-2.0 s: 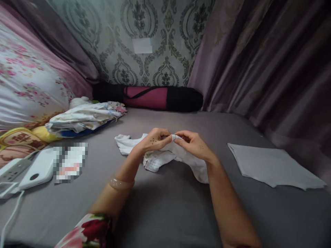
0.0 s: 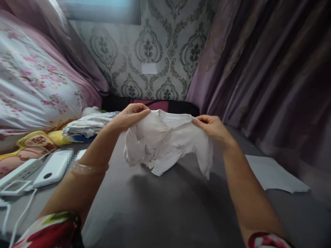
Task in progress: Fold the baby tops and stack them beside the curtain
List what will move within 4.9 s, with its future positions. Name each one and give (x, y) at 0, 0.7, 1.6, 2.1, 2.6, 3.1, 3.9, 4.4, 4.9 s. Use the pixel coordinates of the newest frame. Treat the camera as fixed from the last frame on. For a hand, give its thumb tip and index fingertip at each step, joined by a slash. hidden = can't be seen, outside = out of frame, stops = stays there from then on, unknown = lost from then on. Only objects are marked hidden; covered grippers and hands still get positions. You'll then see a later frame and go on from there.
white baby top with bear print: (168, 138) (173, 126) (171, 134) (174, 131) (174, 130) (174, 132) (172, 143) (166, 180) (165, 184)
left hand: (153, 111)/(151, 115) (157, 100)/(156, 100) unknown
right hand: (192, 120)/(191, 122) (196, 107)/(197, 110) (194, 122)/(196, 123) (199, 118)/(198, 120) (200, 113)/(196, 114) (196, 108)/(195, 110) (215, 114)/(210, 114) (184, 145)/(183, 147) (178, 147)/(177, 149)

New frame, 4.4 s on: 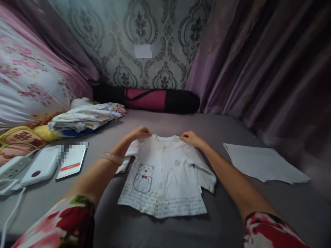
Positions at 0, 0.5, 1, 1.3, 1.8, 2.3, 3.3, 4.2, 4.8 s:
white baby top with bear print: (163, 174) (163, 177) (162, 168) (162, 160) (161, 153) (163, 151) (164, 152) stops
left hand: (153, 135)/(149, 138) (156, 138)/(153, 139) (155, 130)/(154, 133) (156, 127)/(154, 129) (156, 125)/(154, 125) (169, 131)/(171, 128) (181, 133)/(184, 131) (186, 131)/(185, 132) (184, 130)/(184, 130)
right hand: (182, 137)/(181, 140) (176, 140)/(175, 141) (175, 135)/(176, 136) (174, 131)/(176, 131) (173, 127)/(174, 128) (199, 142)/(200, 146) (217, 150)/(208, 145) (215, 144)/(219, 147) (219, 141)/(219, 143)

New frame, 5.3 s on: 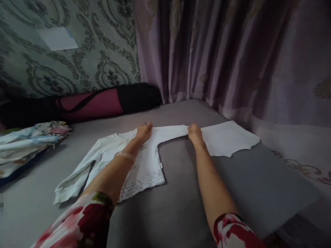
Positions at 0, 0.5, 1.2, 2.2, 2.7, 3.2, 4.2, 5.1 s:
white baby top with bear print: (136, 161) (135, 161) (135, 161) (123, 165) (122, 164) (121, 165) (128, 161) (124, 163)
left hand: (151, 127)/(152, 127) (145, 126)/(143, 125) (144, 138)/(143, 131) (150, 191)/(153, 185) (147, 186)/(152, 185) (143, 200)/(147, 197) (52, 189)/(68, 174) (55, 164)/(42, 170)
right hand: (189, 128)/(189, 127) (191, 128)/(188, 127) (159, 135)/(160, 128) (158, 183)/(157, 170) (163, 178)/(157, 174) (148, 171)/(144, 158) (146, 170)/(146, 156) unknown

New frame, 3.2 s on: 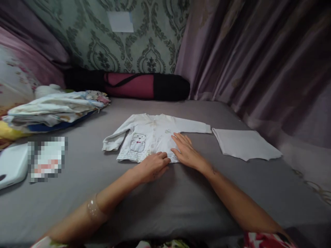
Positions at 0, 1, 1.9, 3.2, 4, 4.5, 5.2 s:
left hand: (168, 168)/(169, 168) (100, 141)/(110, 134) (105, 123)/(96, 125) (101, 119)/(95, 120) (94, 115)/(91, 117) (95, 118)/(83, 116) (125, 150)/(114, 159)

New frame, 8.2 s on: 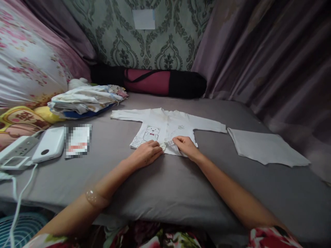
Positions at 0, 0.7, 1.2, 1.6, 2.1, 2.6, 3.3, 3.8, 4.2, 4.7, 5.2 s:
left hand: (163, 153)/(162, 155) (146, 143)/(150, 141) (138, 139)/(135, 144) (136, 142)/(131, 148) (136, 140)/(130, 148) (133, 139)/(128, 148) (133, 139)/(129, 147) (155, 109)/(158, 110) unknown
right hand: (173, 139)/(173, 146) (164, 148)/(163, 153) (143, 125)/(145, 119) (141, 125)/(144, 118) (143, 131)/(147, 123) (145, 158)/(139, 152) (177, 170)/(170, 154) (183, 110)/(179, 111) (178, 111)/(177, 112) (179, 112)/(179, 111) (198, 111)/(195, 109)

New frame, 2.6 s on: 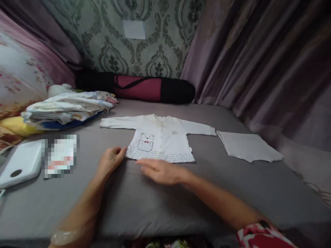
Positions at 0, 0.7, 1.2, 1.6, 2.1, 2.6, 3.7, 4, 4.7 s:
left hand: (127, 147)/(122, 157) (127, 147)/(123, 156) (149, 115)/(151, 115) unknown
right hand: (143, 167)/(136, 161) (175, 176)/(167, 160) (176, 115)/(172, 116) (171, 116)/(170, 117) (172, 116)/(172, 116) (190, 115)/(186, 113) (212, 120)/(215, 121) (209, 110)/(210, 111) (173, 107)/(172, 109)

